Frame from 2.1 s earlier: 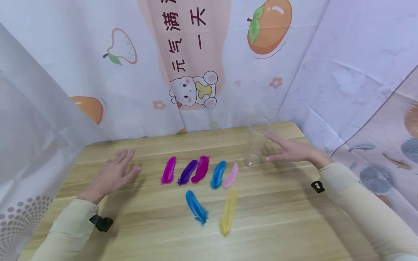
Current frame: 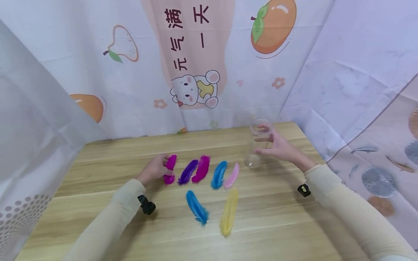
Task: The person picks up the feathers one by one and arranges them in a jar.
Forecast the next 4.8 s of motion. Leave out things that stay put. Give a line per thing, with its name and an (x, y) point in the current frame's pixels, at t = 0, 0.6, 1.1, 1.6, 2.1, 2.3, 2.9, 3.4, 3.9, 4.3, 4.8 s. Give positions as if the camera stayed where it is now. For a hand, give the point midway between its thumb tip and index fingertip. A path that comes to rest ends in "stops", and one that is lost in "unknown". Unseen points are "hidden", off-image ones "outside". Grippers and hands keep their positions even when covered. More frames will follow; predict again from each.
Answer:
bright magenta feather: (170, 169) (171, 169) (171, 168) (171, 168) (172, 167) (173, 167) (174, 169) (175, 168) (176, 168) (180, 165) (203, 157)
left hand: (170, 168) (171, 168) (171, 166) (171, 165) (173, 164) (174, 164) (174, 165) (176, 165) (178, 164) (182, 160) (205, 152)

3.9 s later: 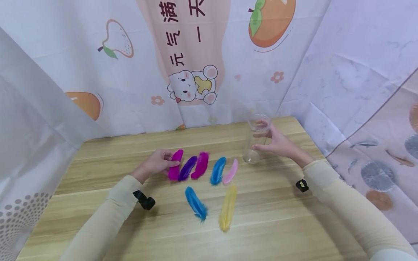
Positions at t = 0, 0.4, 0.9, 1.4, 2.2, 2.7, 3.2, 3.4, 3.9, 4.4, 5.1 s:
bright magenta feather: (175, 165) (179, 162) (202, 154) (218, 147) (237, 133) (250, 124) (257, 112) (259, 109) (260, 109) (257, 107) (251, 153)
left hand: (176, 162) (181, 157) (203, 148) (221, 141) (241, 128) (255, 117) (259, 104) (259, 100) stops

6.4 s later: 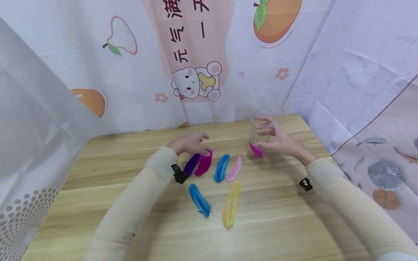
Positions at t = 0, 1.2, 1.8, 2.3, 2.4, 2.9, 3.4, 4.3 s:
left hand: (208, 145) (193, 167) (193, 166) (194, 167) (194, 167) (194, 166) (194, 166) (197, 155)

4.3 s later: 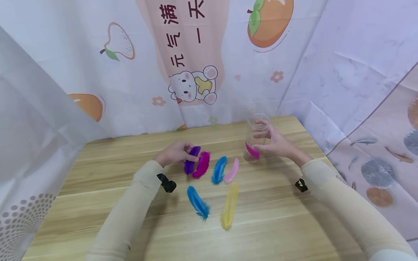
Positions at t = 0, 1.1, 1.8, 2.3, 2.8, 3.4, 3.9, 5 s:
purple feather: (191, 160) (215, 149) (222, 148) (225, 149) (229, 148) (233, 143) (252, 120) (259, 111)
left hand: (195, 157) (221, 146) (226, 142) (230, 141) (233, 141) (238, 135) (255, 111) (262, 102)

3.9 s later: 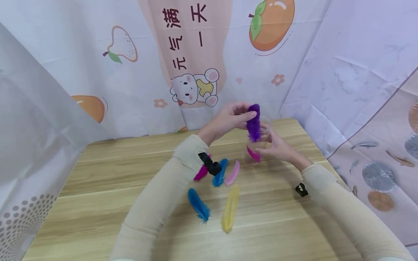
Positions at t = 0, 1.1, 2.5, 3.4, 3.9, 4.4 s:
purple feather: (253, 123) (260, 113) (260, 120) (253, 155) stops
left hand: (256, 114) (263, 104) (265, 112) (264, 110) (250, 107) (220, 138)

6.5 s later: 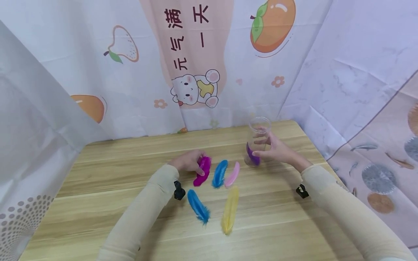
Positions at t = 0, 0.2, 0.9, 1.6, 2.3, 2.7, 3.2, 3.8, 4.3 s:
dark magenta feather: (204, 170) (204, 170) (205, 170) (206, 170) (209, 161) (215, 158) (223, 151) (231, 146) (240, 139)
left hand: (204, 168) (205, 168) (205, 168) (205, 169) (207, 162) (213, 157) (223, 151) (231, 145) (240, 139)

